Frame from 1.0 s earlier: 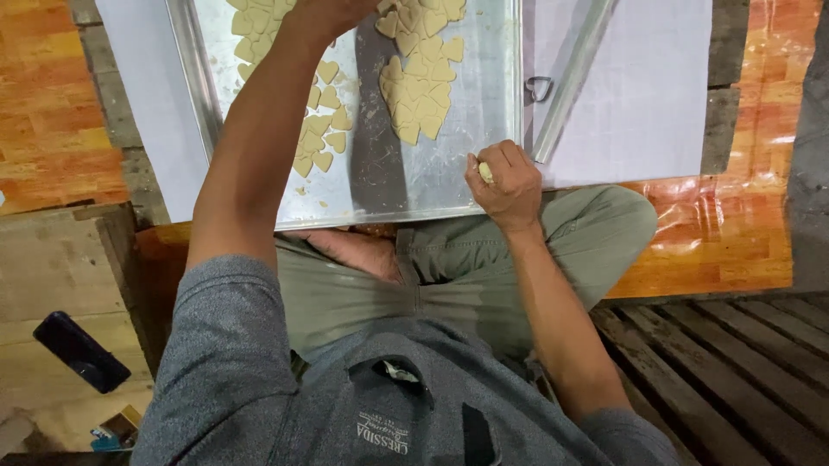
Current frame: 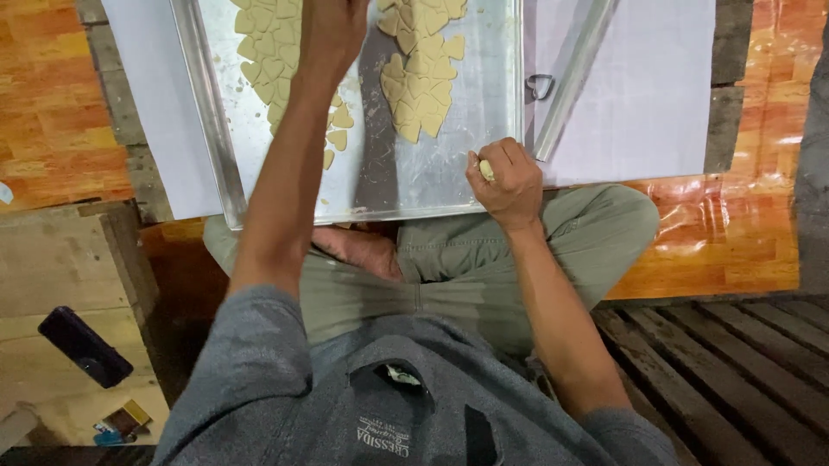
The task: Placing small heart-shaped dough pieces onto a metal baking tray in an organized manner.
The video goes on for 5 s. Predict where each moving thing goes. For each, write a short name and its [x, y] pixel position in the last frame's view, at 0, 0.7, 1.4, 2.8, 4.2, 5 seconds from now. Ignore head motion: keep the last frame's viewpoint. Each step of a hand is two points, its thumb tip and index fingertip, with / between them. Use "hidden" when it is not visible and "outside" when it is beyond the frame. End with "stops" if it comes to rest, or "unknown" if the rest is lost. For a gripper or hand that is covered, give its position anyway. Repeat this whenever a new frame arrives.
pale yellow dough ball: [488, 171] [488, 172] [488, 171] [489, 170] [486, 169] [388, 178]
right hand: [474, 152]/[483, 161] [477, 155]/[483, 160] [475, 156]/[483, 160] [478, 154]/[485, 159] [473, 155]/[481, 160] [384, 206]/[394, 158]

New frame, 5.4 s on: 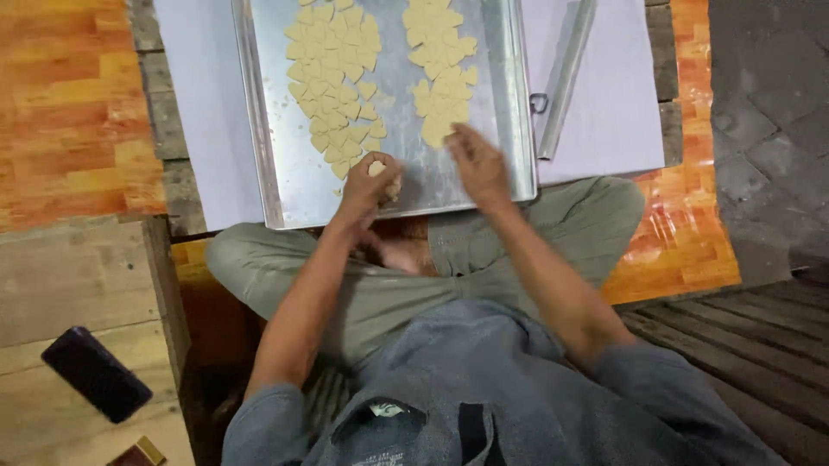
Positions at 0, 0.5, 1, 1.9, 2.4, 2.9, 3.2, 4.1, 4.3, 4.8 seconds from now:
left hand: [400, 163]/[392, 168] [403, 192]/[402, 182] [401, 186]/[396, 180] [400, 187]/[394, 181] [400, 187]/[395, 180] [400, 186]/[395, 178] [400, 186]/[395, 179] stops
right hand: [451, 143]/[451, 123] [474, 150]/[478, 127] [438, 155]/[442, 141] [431, 142]/[430, 141] [435, 141]/[433, 139] [467, 127]/[469, 120] [452, 140]/[454, 128] [459, 140]/[456, 130] [445, 150]/[443, 141] [431, 175]/[425, 154]

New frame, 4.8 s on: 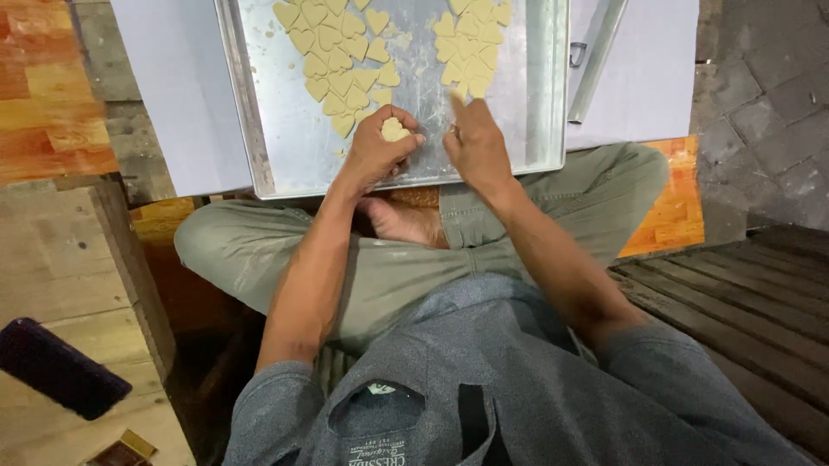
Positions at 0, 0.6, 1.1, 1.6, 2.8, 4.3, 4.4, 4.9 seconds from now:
pale yellow dough ball: [394, 131] [389, 131] [391, 127] hidden [503, 112] stops
left hand: [422, 142]/[411, 132] [402, 111]/[402, 113] [410, 127]/[397, 113] [503, 154]/[472, 87] [498, 98]/[502, 72] [461, 31]/[466, 5] [463, 25]/[469, 7] [465, 24]/[465, 18]
right hand: [452, 129]/[447, 103] [404, 144]/[405, 119] [408, 146]/[418, 120] [476, 102]/[467, 112] [624, 64]/[656, 52] [612, 71]/[638, 64] stops

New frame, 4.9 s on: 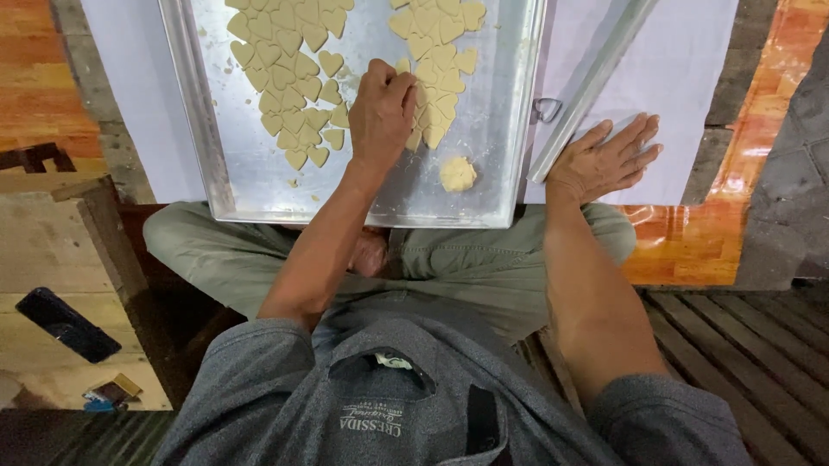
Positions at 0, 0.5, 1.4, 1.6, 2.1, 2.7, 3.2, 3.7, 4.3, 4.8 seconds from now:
left hand: [413, 87]/[412, 83] [416, 95]/[414, 80] [413, 92]/[412, 90] [413, 90]/[411, 91] [413, 87]/[406, 77] [414, 87]/[412, 89] [417, 91]/[411, 93] [407, 90]/[401, 88] [397, 88]/[401, 71] [440, 139]/[438, 133]

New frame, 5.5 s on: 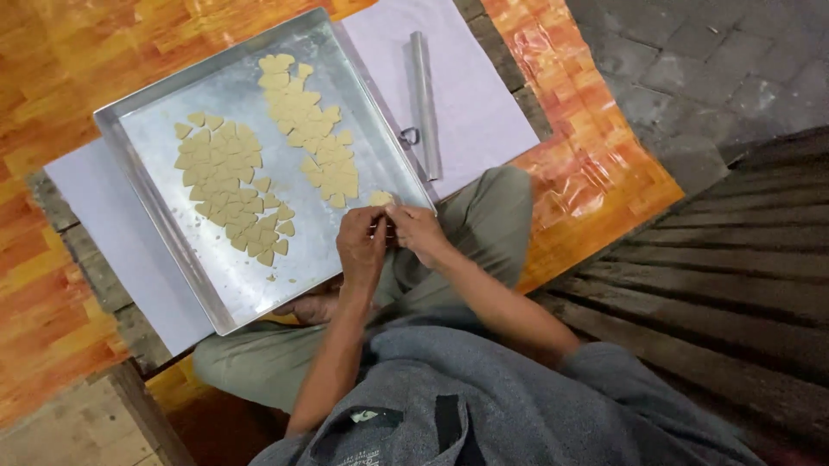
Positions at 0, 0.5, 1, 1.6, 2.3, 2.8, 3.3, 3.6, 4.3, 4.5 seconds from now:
pale yellow dough ball: [382, 201] [382, 201] [382, 207] [343, 249] [352, 253] [364, 245] [387, 229] [393, 226] stops
left hand: [383, 218]/[381, 206] [348, 238]/[339, 221] [391, 215]/[381, 194] [320, 228]/[345, 215] [333, 232]/[331, 217] [383, 242]/[355, 211] [179, 344]/[179, 346] outside outside outside
right hand: [388, 207]/[385, 216] [420, 211]/[414, 208] [425, 200]/[418, 202] [340, 241]/[338, 234] [356, 221]/[352, 238] [371, 202]/[363, 221] [392, 201]/[381, 216] [398, 200]/[386, 212] stops

